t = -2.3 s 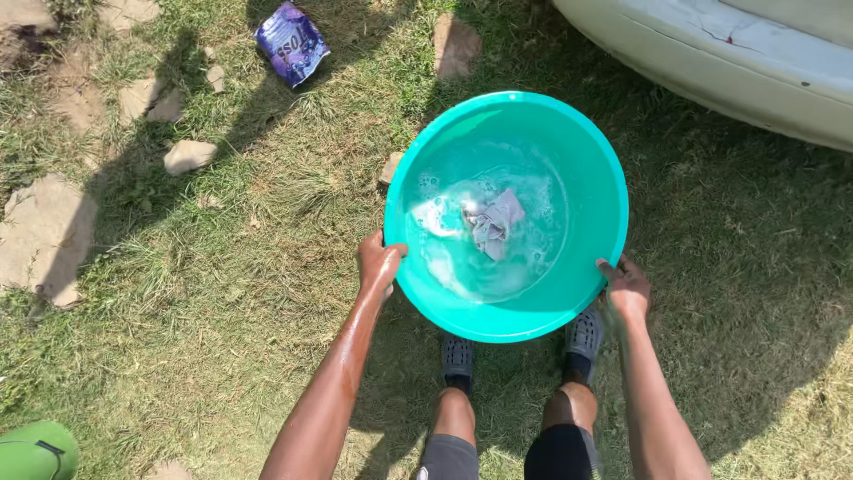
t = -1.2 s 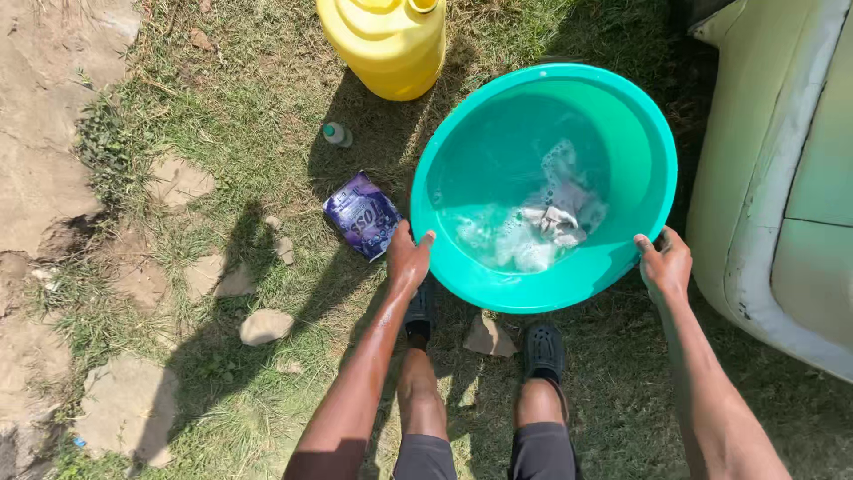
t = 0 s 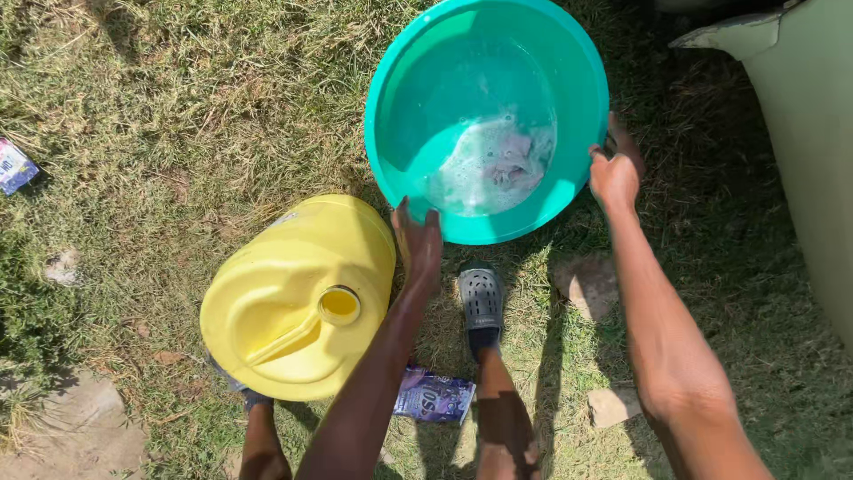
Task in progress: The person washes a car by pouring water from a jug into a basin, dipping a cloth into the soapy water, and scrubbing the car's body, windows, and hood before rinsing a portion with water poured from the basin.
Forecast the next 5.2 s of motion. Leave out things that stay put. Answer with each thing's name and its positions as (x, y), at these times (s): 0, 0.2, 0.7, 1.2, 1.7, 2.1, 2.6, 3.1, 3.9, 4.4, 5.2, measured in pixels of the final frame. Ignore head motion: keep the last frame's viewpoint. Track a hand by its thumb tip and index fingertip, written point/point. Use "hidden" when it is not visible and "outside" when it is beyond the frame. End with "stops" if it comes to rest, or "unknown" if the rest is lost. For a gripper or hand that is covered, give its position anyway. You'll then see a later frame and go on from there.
teal plastic basin: (486, 117) (507, 107) stops
yellow jerrycan: (301, 301) (301, 301) (326, 290) (335, 290) (377, 258) (378, 263) (388, 233) (346, 248) (368, 184) (373, 187) (375, 180)
left hand: (434, 213)/(403, 199) (443, 234)/(426, 202) (214, 363)/(224, 336) (202, 375)/(198, 356) (266, 291)/(293, 294) (273, 267)/(304, 250) (272, 272)/(294, 262) (204, 287)/(237, 276) (176, 196)/(209, 201) (209, 190)/(233, 191) (208, 192)/(231, 201)
right hand: (597, 143)/(615, 112) (558, 187)/(574, 164) (266, 349)/(278, 343) (253, 360)/(312, 351) (307, 325)/(367, 322) (324, 322)/(380, 320) (336, 280)/(390, 283) (348, 267)/(408, 298) (462, 132)/(442, 178) (470, 120)/(445, 155) (472, 114)/(454, 163)

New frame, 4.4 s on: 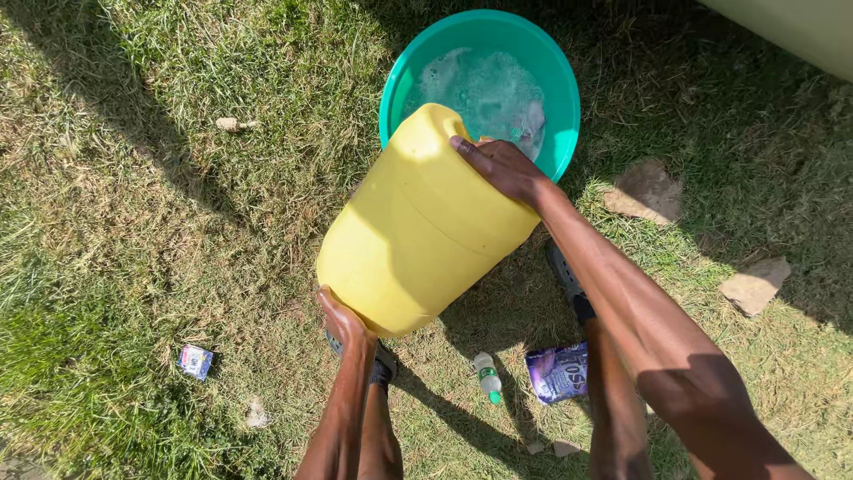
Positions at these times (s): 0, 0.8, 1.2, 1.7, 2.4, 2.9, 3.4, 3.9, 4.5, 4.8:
left hand: (321, 289)/(333, 284) (322, 290)/(336, 291) (322, 290)/(333, 292) (320, 298)/(334, 297) (326, 301)/(338, 301) (331, 298)/(346, 299) (331, 303)/(342, 306) (333, 300)/(346, 300) (331, 310)/(348, 304) (336, 310)/(352, 305)
right hand: (452, 139)/(453, 169) (452, 133)/(463, 170) (450, 137)/(458, 171) (447, 139)/(460, 173) (444, 132)/(454, 168) (448, 135)/(454, 163) (447, 140)/(453, 171) (448, 138)/(447, 164) (442, 151)/(467, 187) (439, 157)/(461, 187)

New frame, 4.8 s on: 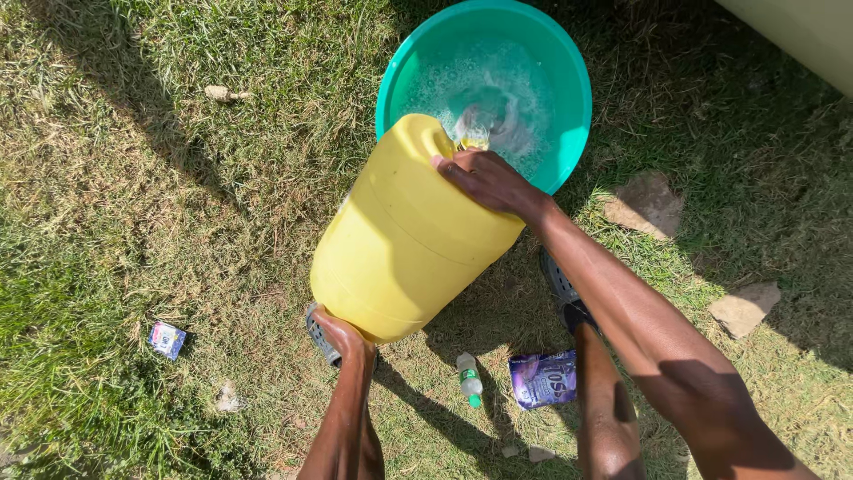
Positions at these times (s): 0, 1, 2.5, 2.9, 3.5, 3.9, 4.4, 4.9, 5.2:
yellow jerrycan: (411, 231) (448, 276) (461, 288) stops
pale wash cloth: (493, 120) (493, 120) (493, 120) (493, 120) (479, 91) (428, 121) (436, 154) (472, 40) (442, 103)
clear plastic jar with yellow label: hidden hidden hidden outside (474, 185) (519, 132) (536, 128) outside (550, 53)
left hand: (315, 308)/(333, 303) (367, 307)/(390, 290) outside (541, 157)/(525, 102) (496, 151)/(507, 120) (443, 140)/(445, 125) (439, 143)/(430, 141) (437, 37)/(456, 28) (458, 100)/(452, 98)
right hand: (438, 156)/(459, 189) (414, 335)/(463, 319) unknown

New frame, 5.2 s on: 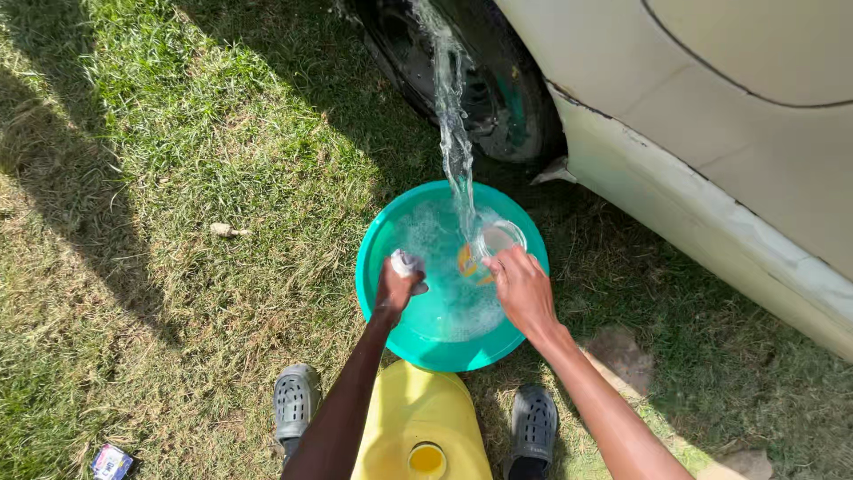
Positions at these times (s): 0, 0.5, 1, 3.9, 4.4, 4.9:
pale wash cloth: (407, 268) (427, 282) (455, 294) hidden hidden hidden
clear plastic jar with yellow label: (490, 252) (472, 314) (500, 271) hidden hidden hidden
left hand: (421, 266)/(418, 262) (430, 297)/(428, 271) (453, 278)/(461, 284) unknown
right hand: (491, 267)/(499, 268) (489, 291)/(487, 297) (506, 286)/(506, 282) unknown

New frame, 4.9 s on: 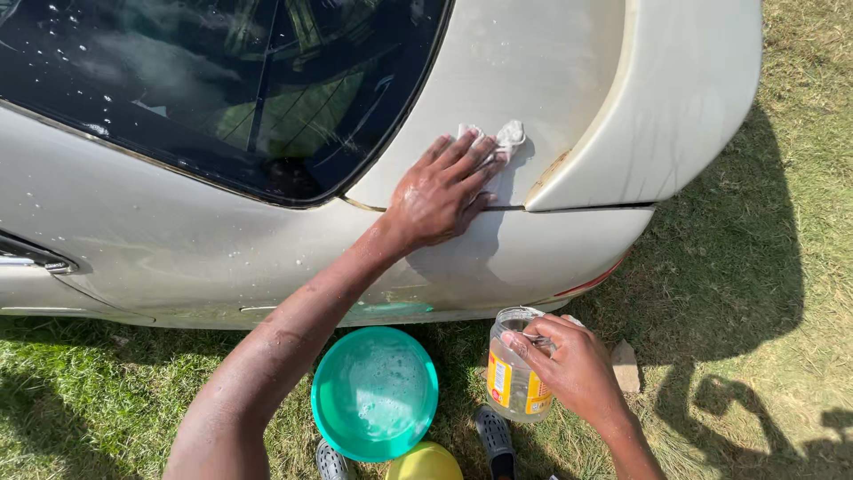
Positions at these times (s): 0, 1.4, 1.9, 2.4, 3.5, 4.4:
pale wash cloth: (493, 141) (403, 244) (340, 369) (354, 382) (334, 405) hidden
clear plastic jar with yellow label: (521, 367) (455, 408) (396, 404) (381, 418) (402, 446) (370, 359)
left hand: (482, 183)/(494, 146) (396, 274)/(404, 253) (345, 380)/(340, 364) (358, 386)/(352, 372) (324, 402)/(329, 393) unknown
right hand: (507, 338)/(521, 340) (459, 415)/(465, 405) (404, 401)/(404, 397) (391, 401)/(391, 407) (396, 444)/(396, 438) (351, 342)/(349, 323)

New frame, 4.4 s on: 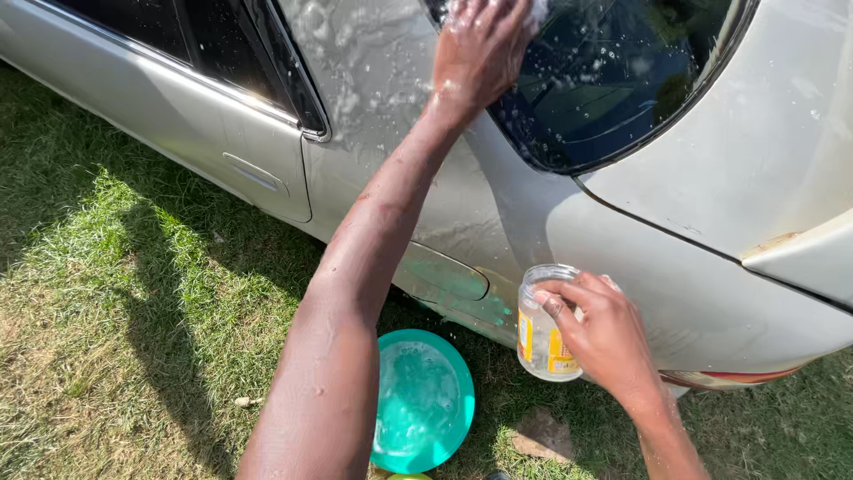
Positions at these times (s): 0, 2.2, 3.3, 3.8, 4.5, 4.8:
pale wash cloth: hidden outside outside outside (387, 277) (372, 372)
clear plastic jar with yellow label: (552, 324) (762, 23) (734, 16) (667, 181) (463, 387) (417, 418)
right hand: (545, 298)/(540, 284) (767, 1)/outside outside (668, 154)/(660, 150) (473, 421)/(476, 396) (421, 424)/(425, 407)

